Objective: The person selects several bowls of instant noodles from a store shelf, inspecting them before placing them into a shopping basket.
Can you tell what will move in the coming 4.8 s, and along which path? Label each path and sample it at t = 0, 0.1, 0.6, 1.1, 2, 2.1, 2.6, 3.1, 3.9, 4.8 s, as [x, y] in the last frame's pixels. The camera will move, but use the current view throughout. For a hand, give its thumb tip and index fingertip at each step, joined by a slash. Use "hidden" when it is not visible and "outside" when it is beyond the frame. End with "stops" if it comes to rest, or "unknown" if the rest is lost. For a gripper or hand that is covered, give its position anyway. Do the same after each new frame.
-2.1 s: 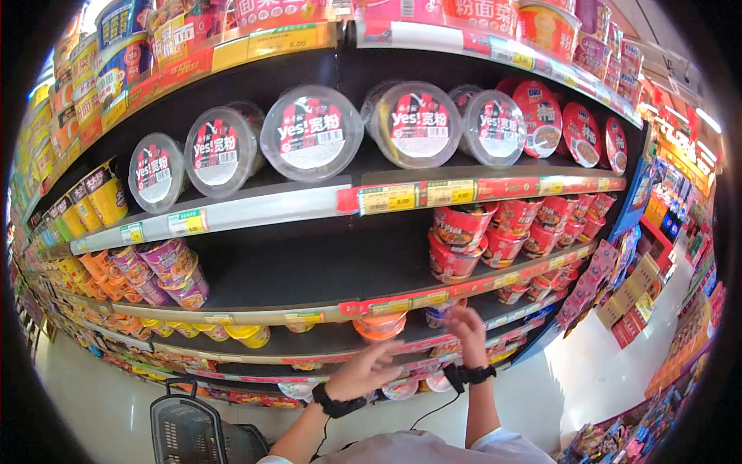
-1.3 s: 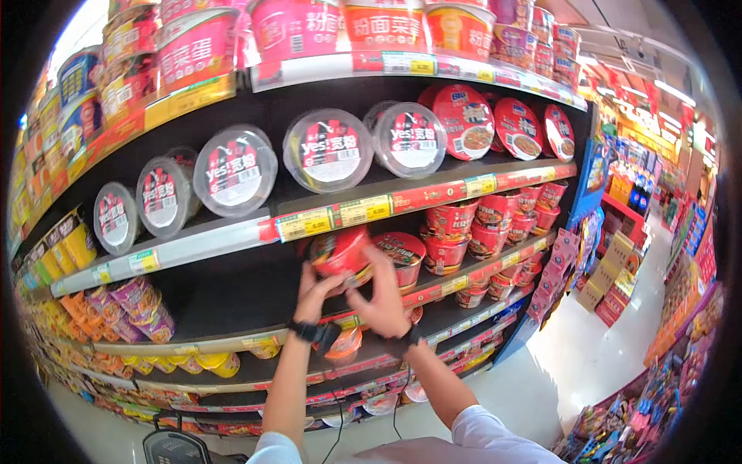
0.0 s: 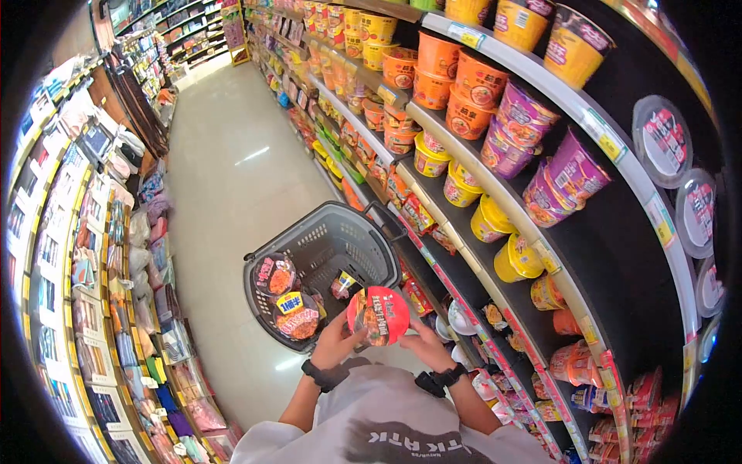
red instant noodle bowl: [378, 316] [374, 302] [421, 329] [440, 429] [434, 417] [433, 415] [428, 351] [334, 277] [337, 292] [340, 292]
small yellow noodle cup: [344, 284] [344, 284] [336, 275] [347, 289] [344, 295] [346, 303] [320, 265] hidden hidden hidden
left hand: [367, 331]/[359, 303] [357, 318]/[347, 289] [363, 264]/[356, 262] [343, 275]/[334, 276] [339, 281]/[338, 280] [336, 287]/[333, 287] [359, 257]/[361, 254] [319, 269]/[317, 269] [328, 289]/[326, 286] [599, 426]/[611, 410]
right hand: [400, 337]/[400, 320] [395, 314]/[397, 307] [426, 337]/[432, 335] [448, 434]/[454, 436] [442, 423]/[449, 423] [442, 420]/[449, 420] [425, 359]/[433, 357] [355, 280]/[359, 277] [433, 405]/[432, 406] [641, 421]/[643, 417]

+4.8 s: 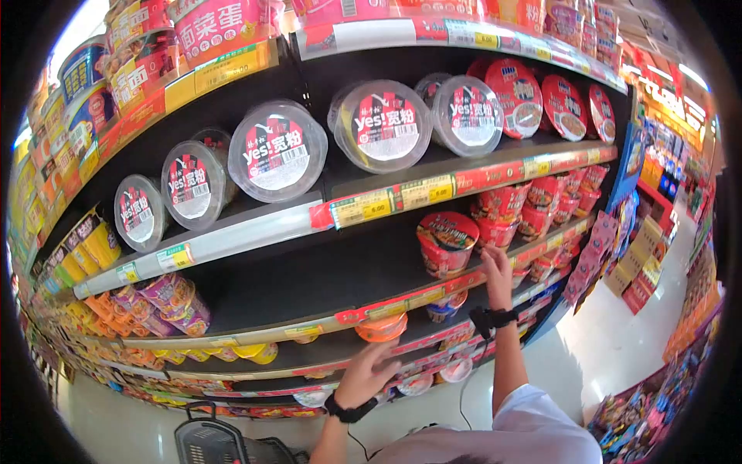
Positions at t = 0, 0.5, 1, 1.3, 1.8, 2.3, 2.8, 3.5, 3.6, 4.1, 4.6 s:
red instant noodle bowl: [446, 244] [398, 248] [311, 322] [242, 427] [218, 456] [230, 452] stops
red instant noodle bowl: [502, 201] [502, 201] [502, 201] [502, 201] [502, 201] [502, 201] [502, 201] [502, 201] [502, 201] [500, 207] [429, 243]
left hand: [398, 366]/[392, 341] [385, 264]/[371, 256] [269, 365]/[253, 355] [211, 449]/[207, 450] outside [219, 463]/outside [236, 440]/[237, 434] [478, 274]/[473, 237] [492, 240]/[477, 206] [502, 224]/[474, 189] [392, 308]/[378, 274]
right hand: [483, 255]/[482, 248] [424, 268]/[429, 248] [322, 354]/[329, 336] [248, 437]/[247, 425] [207, 450]/[204, 443] [236, 454]/[236, 452] [338, 419]/[343, 413] [527, 224]/[533, 209] [526, 208]/[534, 194] [517, 203]/[524, 185] [435, 274]/[429, 264]

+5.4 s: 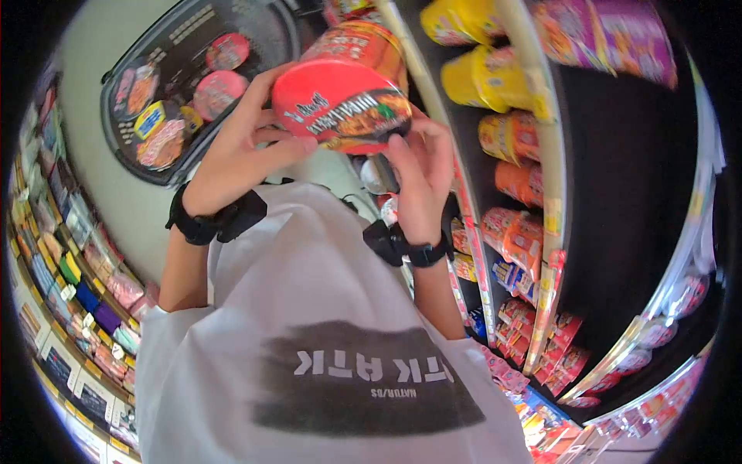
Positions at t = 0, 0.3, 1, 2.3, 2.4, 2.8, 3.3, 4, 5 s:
red instant noodle bowl: [344, 93] [226, 59] [214, 44] stops
red instant noodle bowl: hidden hidden hidden [568, 332] [574, 333] [585, 286] [357, 111] [206, 89] hidden
left hand: [310, 146]/[295, 72] [185, 67]/[179, 48] [246, 128]/[255, 121] [571, 341]/[583, 328] [577, 347]/[591, 330] [579, 325]/[611, 286] [343, 211]/[302, 115] [185, 134]/[180, 125] [414, 226]/[417, 215]
right hand: [392, 141]/[411, 123] [230, 47]/[246, 23] [382, 226]/[382, 223] [565, 354]/[569, 351] [567, 354]/[573, 353] [570, 331]/[586, 319] [412, 179]/[427, 127] [227, 98]/[230, 86] [426, 230]/[425, 222]

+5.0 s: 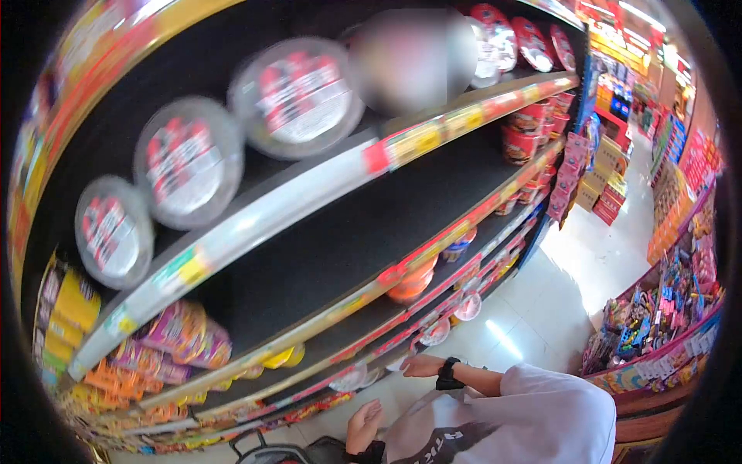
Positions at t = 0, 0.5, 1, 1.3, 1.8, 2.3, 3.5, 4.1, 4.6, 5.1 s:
red instant noodle bowl: [525, 119] [525, 119] [525, 115] [515, 125] [424, 271] [340, 446] outside stops
left hand: [382, 412]/[379, 403] [532, 235]/[527, 215] [535, 131]/[511, 114] [520, 141]/[498, 120] [456, 298]/[403, 289] outside outside [392, 424]/[390, 413] [504, 339]/[499, 328] [546, 259]/[542, 252]
right hand: [404, 374]/[401, 369] [516, 225]/[511, 219] [541, 130]/[546, 114] [540, 144]/[543, 121] [480, 270]/[467, 248] [373, 441]/[348, 432] [368, 421]/[367, 417] [454, 389]/[449, 386] [526, 352]/[523, 353] [541, 307]/[537, 312]

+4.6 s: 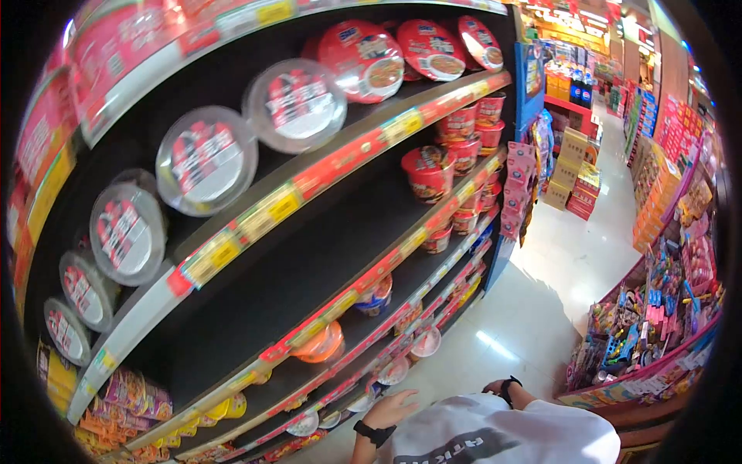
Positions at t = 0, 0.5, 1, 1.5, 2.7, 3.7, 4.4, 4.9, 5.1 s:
red instant noodle bowl: [428, 173] [428, 173] [428, 173] [431, 164] [359, 451] outside outside outside outside
left hand: [417, 406]/[416, 392] [461, 320]/[460, 309] [441, 196]/[420, 178] [457, 184]/[437, 165] outside outside outside outside outside
right hand: [480, 393]/[480, 392] [488, 350]/[486, 353] [481, 195]/[473, 186] [475, 184]/[464, 161] [376, 441]/[372, 438] outside [417, 442]/[422, 439] outside outside

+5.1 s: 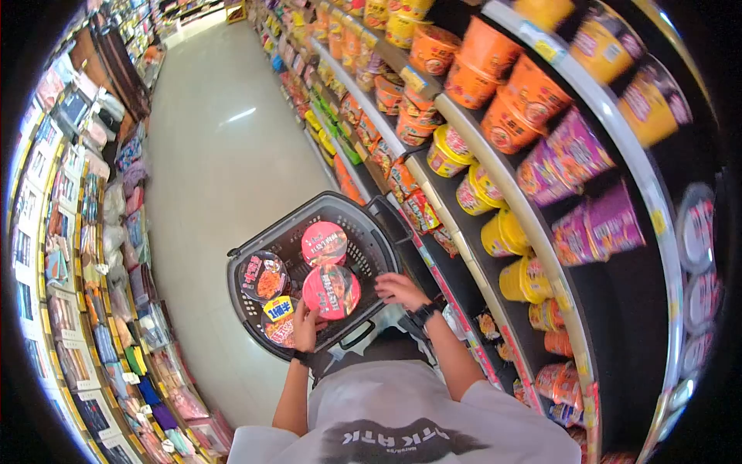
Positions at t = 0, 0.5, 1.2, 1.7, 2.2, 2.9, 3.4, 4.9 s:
red instant noodle bowl: [323, 244] [324, 263] [319, 265] [312, 270] [307, 282] [303, 256] stops
red instant noodle bowl: [332, 291] [335, 289] [335, 285] [335, 284] [337, 286] [361, 256] [347, 249] [347, 258]
left hand: [317, 308]/[311, 295] [322, 307]/[314, 304] [327, 304]/[318, 301] [328, 302]/[320, 300] [331, 303]/[319, 300] [346, 273]/[334, 268] [331, 268]/[325, 264] [335, 291]/[316, 275]
right hand: [382, 284]/[377, 280] [341, 254]/[337, 260] [334, 256]/[340, 255] [330, 261]/[332, 261] [327, 272]/[327, 272] [368, 224]/[365, 226] [362, 241]/[359, 224] [356, 246]/[359, 246]

